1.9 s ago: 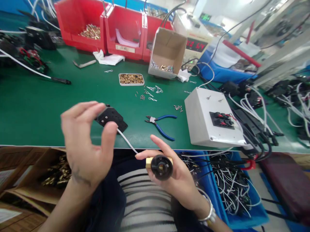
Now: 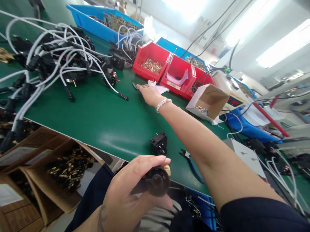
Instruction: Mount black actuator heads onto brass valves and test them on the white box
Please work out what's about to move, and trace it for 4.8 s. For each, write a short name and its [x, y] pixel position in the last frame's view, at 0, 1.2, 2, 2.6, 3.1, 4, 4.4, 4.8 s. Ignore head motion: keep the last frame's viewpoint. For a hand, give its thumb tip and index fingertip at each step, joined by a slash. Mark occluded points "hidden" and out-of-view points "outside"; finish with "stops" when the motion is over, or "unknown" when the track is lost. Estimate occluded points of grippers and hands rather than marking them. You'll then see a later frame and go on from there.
brass valve with black collar: [158, 180] [187, 201] [202, 215] [200, 213] [198, 207] [190, 187] [185, 194] [194, 201]
black actuator head with white cable: [159, 144] [159, 144] [159, 144] [159, 144] [159, 144] [161, 144] [175, 157] [199, 178]
L-shaped metal wrench: [136, 87] [219, 222] outside outside [213, 201] [197, 166] stops
left hand: [175, 197]/[169, 161] [200, 212]/[197, 181] [213, 220]/[206, 195] [216, 226]/[207, 196] [212, 224]/[207, 192] [170, 151]/[154, 135] [168, 154]/[169, 140] [189, 183]/[196, 157]
right hand: [146, 92]/[137, 86] [220, 220]/[202, 209] [228, 229]/[212, 221] [228, 227]/[216, 231] unknown

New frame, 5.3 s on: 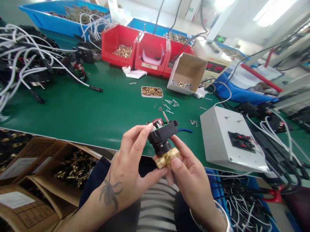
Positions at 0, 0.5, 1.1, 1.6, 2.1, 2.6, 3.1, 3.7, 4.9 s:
brass valve with black collar: [166, 155] [182, 175] [182, 172] [182, 173] [165, 154] [158, 158] [163, 158] [155, 156] [155, 160]
black actuator head with white cable: [163, 132] [175, 146] [175, 144] [171, 147] [155, 131] [144, 139] [137, 132] [130, 124] [130, 124]
L-shaped metal wrench: [163, 134] [163, 134] [163, 134] [163, 134] [163, 134] [163, 134] [163, 134] [163, 134] [163, 128]
left hand: [165, 163]/[152, 123] [178, 176]/[167, 140] [178, 175]/[165, 138] [175, 173]/[170, 143] [163, 163]/[144, 129] [150, 141]/[139, 118] unknown
right hand: [174, 155]/[168, 132] [208, 137]/[178, 130] [209, 135]/[183, 128] [215, 125]/[176, 132] [180, 149]/[160, 131] [153, 159]/[151, 140] [168, 159]/[163, 138] [226, 118]/[224, 109] [164, 132]/[161, 131]

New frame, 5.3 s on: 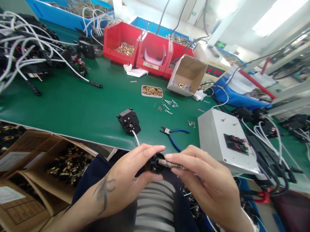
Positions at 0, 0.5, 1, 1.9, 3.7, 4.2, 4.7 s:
brass valve with black collar: [156, 163] [151, 167] [152, 153] [147, 155] [146, 151] [135, 145] [153, 154]
L-shaped metal wrench: [171, 165] [161, 167] [163, 158] [161, 169] [162, 165] [143, 118] [133, 103]
left hand: [156, 167]/[166, 149] [154, 173]/[165, 153] [149, 153]/[157, 143] [148, 153]/[154, 140] [145, 150]/[150, 136] [142, 155]/[142, 131] [145, 161]/[142, 123]
right hand: [176, 167]/[169, 160] [161, 170]/[156, 162] [155, 156]/[154, 135] [161, 173]/[154, 160] [159, 167]/[154, 157] [146, 124]/[144, 111] [151, 162]/[146, 142]

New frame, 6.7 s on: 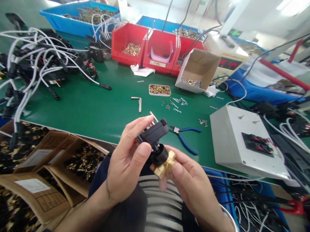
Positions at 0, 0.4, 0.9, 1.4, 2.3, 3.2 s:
brass valve with black collar: [163, 162] [169, 159] [181, 166] [189, 173] [160, 139] [166, 151]
black actuator head with white cable: hidden [161, 139] [173, 139] [179, 146] [152, 127] [159, 135]
small metal retaining clip: hidden hidden hidden hidden [178, 103] [162, 139]
right hand: [171, 162]/[157, 148] [174, 157]/[167, 144] [220, 145]/[184, 125] [212, 131]/[182, 133] [181, 115]/[175, 113] [166, 136]/[165, 137]

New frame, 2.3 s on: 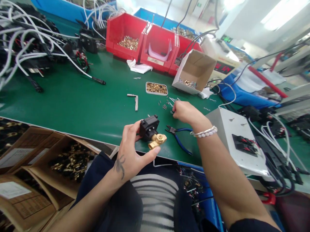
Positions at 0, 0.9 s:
brass valve with black collar: [157, 140] [163, 152]
black actuator head with white cable: [149, 127] [157, 135]
small metal retaining clip: [174, 103] [160, 140]
left hand: [156, 147]/[144, 121] [162, 155]/[155, 127]
right hand: [177, 115]/[171, 113] [164, 137]/[163, 138]

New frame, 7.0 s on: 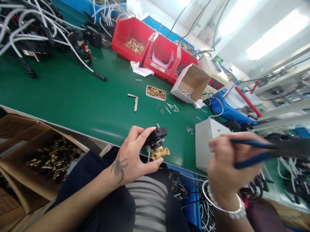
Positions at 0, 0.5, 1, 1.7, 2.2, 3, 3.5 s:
blue-handled cutting pliers: hidden [186, 146] [216, 149] [290, 156] [179, 150] [237, 142] [252, 156]

